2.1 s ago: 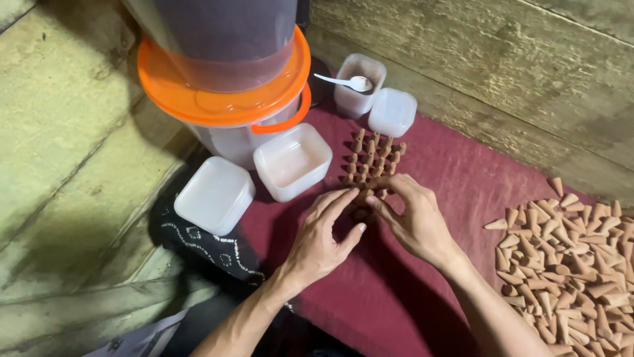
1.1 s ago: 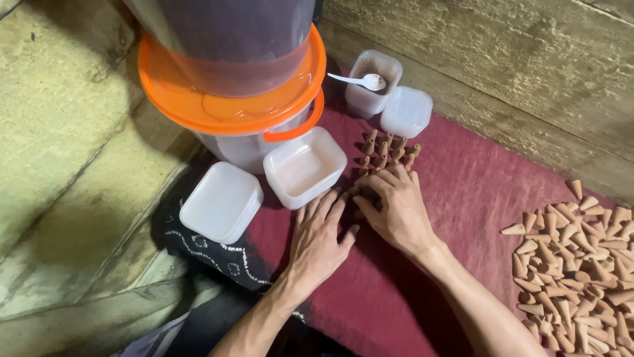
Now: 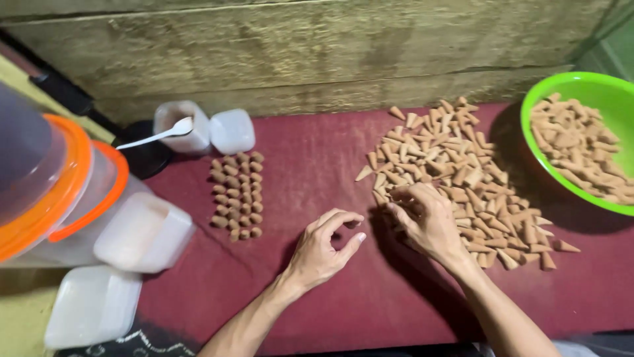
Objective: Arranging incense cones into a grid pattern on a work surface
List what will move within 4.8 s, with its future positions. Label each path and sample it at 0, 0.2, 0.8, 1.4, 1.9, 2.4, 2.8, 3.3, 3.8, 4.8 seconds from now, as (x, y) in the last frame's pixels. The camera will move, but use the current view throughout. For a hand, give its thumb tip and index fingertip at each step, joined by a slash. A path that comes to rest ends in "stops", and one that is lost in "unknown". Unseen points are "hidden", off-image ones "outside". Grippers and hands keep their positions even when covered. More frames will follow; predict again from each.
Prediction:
left hand: (361, 236)/(362, 221) (406, 220)/(408, 197) (435, 196)/(421, 187) (410, 170)/(409, 182) (403, 169)/(413, 171) (390, 166)/(388, 160) (411, 172)/(397, 155) (433, 208)/(428, 177) (434, 208)/(428, 175) (437, 197)/(439, 180)
right hand: (389, 206)/(391, 197) (438, 194)/(444, 182) (453, 198)/(459, 179) (499, 186)/(498, 181) (516, 181)/(504, 170) (537, 184)/(533, 180) (515, 194)/(528, 195) (501, 196)/(512, 186) (487, 197)/(489, 191) (453, 185)/(451, 167)

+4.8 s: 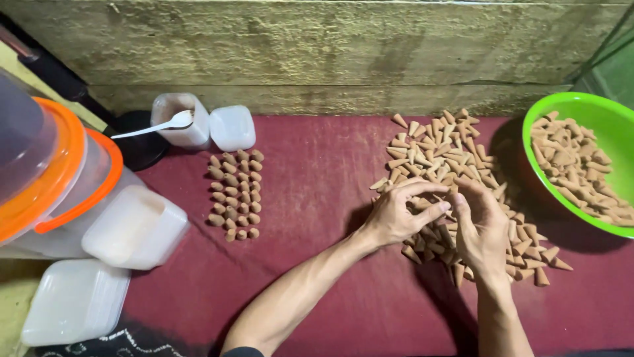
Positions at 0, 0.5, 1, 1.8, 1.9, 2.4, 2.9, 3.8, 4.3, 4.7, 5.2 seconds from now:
brown incense cone: (449, 196) (358, 141) (280, 136) hidden hidden hidden (272, 155) stops
left hand: (445, 205)/(447, 189) (350, 160)/(357, 135) (267, 147)/(278, 130) (269, 154)/(266, 155) (268, 154)/(265, 155) (269, 143)/(279, 134) (383, 163)/(394, 154) (433, 201)/(425, 178) (415, 195)/(423, 187) stops
right hand: (460, 195)/(459, 177) (355, 147)/(358, 128) (279, 141)/(280, 129) (272, 157)/(270, 146) (272, 158)/(270, 146) (281, 154)/(282, 132) (394, 169)/(392, 152) (442, 197)/(439, 191) (468, 188)/(462, 176) (441, 199)/(436, 192) (437, 189)/(439, 186)

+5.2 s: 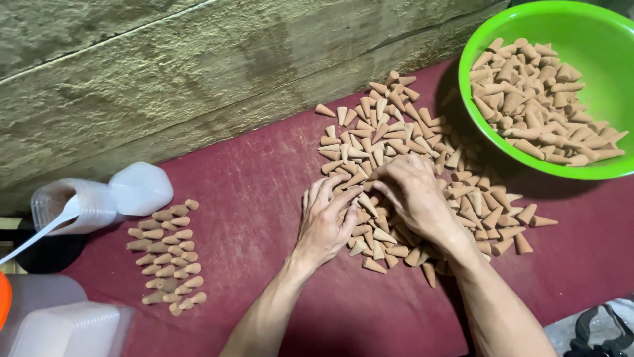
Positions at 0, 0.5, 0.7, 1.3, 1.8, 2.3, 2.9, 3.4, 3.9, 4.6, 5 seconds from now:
brown incense cone: (369, 185) (354, 191) (333, 197) (193, 211) (176, 215) (186, 213) (188, 215) stops
left hand: (352, 207)/(361, 191) (345, 200)/(346, 191) (322, 208)/(324, 199) (158, 220)/(182, 216) (146, 227)/(167, 227) (163, 220)/(180, 230) (174, 209)/(183, 197) (288, 224)/(289, 181) (378, 181)/(381, 159) (392, 173)/(401, 140) (402, 167)/(400, 134)
right hand: (376, 187)/(377, 183) (353, 195)/(351, 177) (334, 205)/(332, 186) (187, 219)/(180, 208) (174, 221)/(167, 213) (177, 221)/(171, 213) (193, 215)/(180, 203) (298, 169)/(296, 167) (412, 131)/(420, 108) (421, 158)/(422, 122) (403, 162)/(420, 113)

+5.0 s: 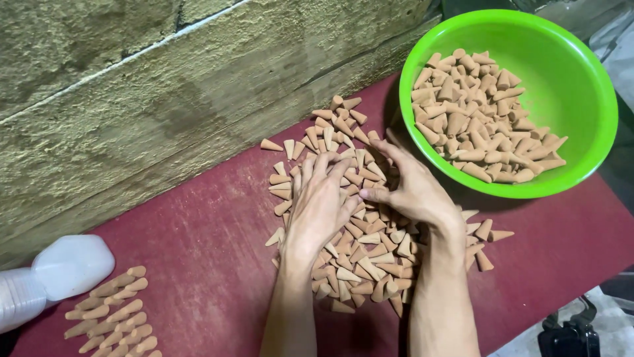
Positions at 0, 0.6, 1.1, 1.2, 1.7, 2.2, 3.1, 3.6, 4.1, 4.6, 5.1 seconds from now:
brown incense cone: hidden hidden hidden hidden hidden hidden (366, 186) (324, 200) (172, 282) (131, 299) (144, 299)
left hand: (357, 202)/(350, 166) (351, 197)/(349, 170) (335, 181)/(329, 141) (336, 180)/(334, 152) (345, 179)/(328, 148) (349, 182)/(333, 156) (336, 194)/(330, 160) (302, 235)/(309, 217) (135, 322)/(141, 291) (127, 336)/(107, 311) (143, 327)/(121, 303)
right hand: (356, 199)/(368, 142) (359, 192)/(354, 155) (327, 171)/(341, 127) (328, 175)/(337, 139) (345, 124)/(342, 95) (332, 111)/(346, 108) (361, 199)/(354, 178) (315, 223)/(314, 198) (160, 311)/(149, 278) (117, 324)/(109, 301) (133, 318)/(129, 301)

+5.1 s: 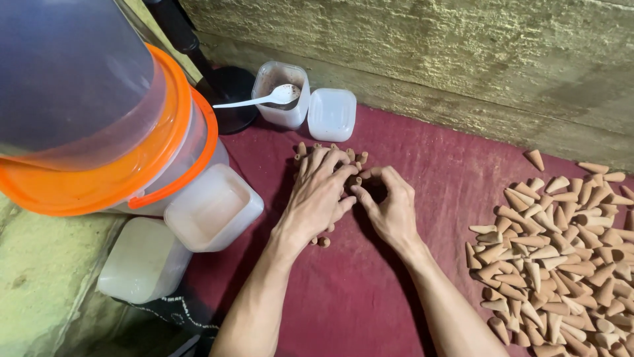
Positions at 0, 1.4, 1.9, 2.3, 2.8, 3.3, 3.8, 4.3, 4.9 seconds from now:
brown incense cone: hidden hidden hidden hidden outside (588, 241) (391, 220) (361, 200) (353, 199)
left hand: (353, 201)/(357, 172) (563, 238)/(585, 208) (623, 222)/(617, 175) (598, 216)/(600, 178) outside (613, 258)/(629, 240) (393, 227)/(395, 219) (348, 222)/(358, 204) (319, 189)/(319, 155)
right hand: (352, 188)/(362, 175) (595, 235)/(612, 218) (630, 180)/(623, 172) (611, 179)/(610, 175) outside (590, 254)/(596, 223) (393, 237)/(401, 218) (355, 207)/(363, 194) (371, 201)/(377, 185)

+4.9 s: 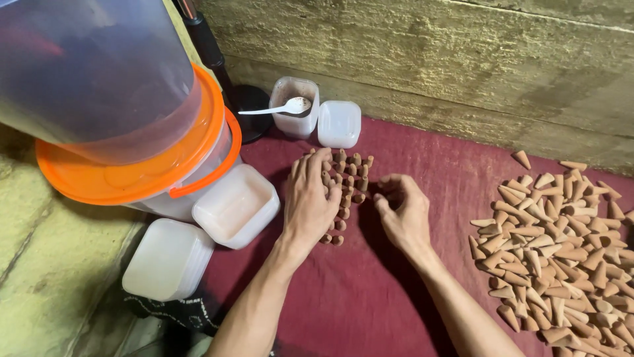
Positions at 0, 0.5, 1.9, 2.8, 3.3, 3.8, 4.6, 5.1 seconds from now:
brown incense cone: (363, 184) (363, 184) (366, 181) (364, 170) (378, 185) (354, 164) (365, 176) (367, 178)
left hand: (330, 185)/(330, 153) (325, 180)/(326, 152) (314, 178)/(312, 150) (318, 170)/(321, 166) (327, 177)/(322, 173) (326, 171)/(323, 168) (353, 170)/(350, 164) (339, 172)/(339, 160)
right hand: (375, 199)/(380, 183) (372, 166)/(372, 155) (372, 186)/(371, 175) (373, 175)/(369, 164) (380, 192)/(381, 184) (355, 171)/(355, 163) (363, 180)/(360, 158) (363, 171)/(363, 157)

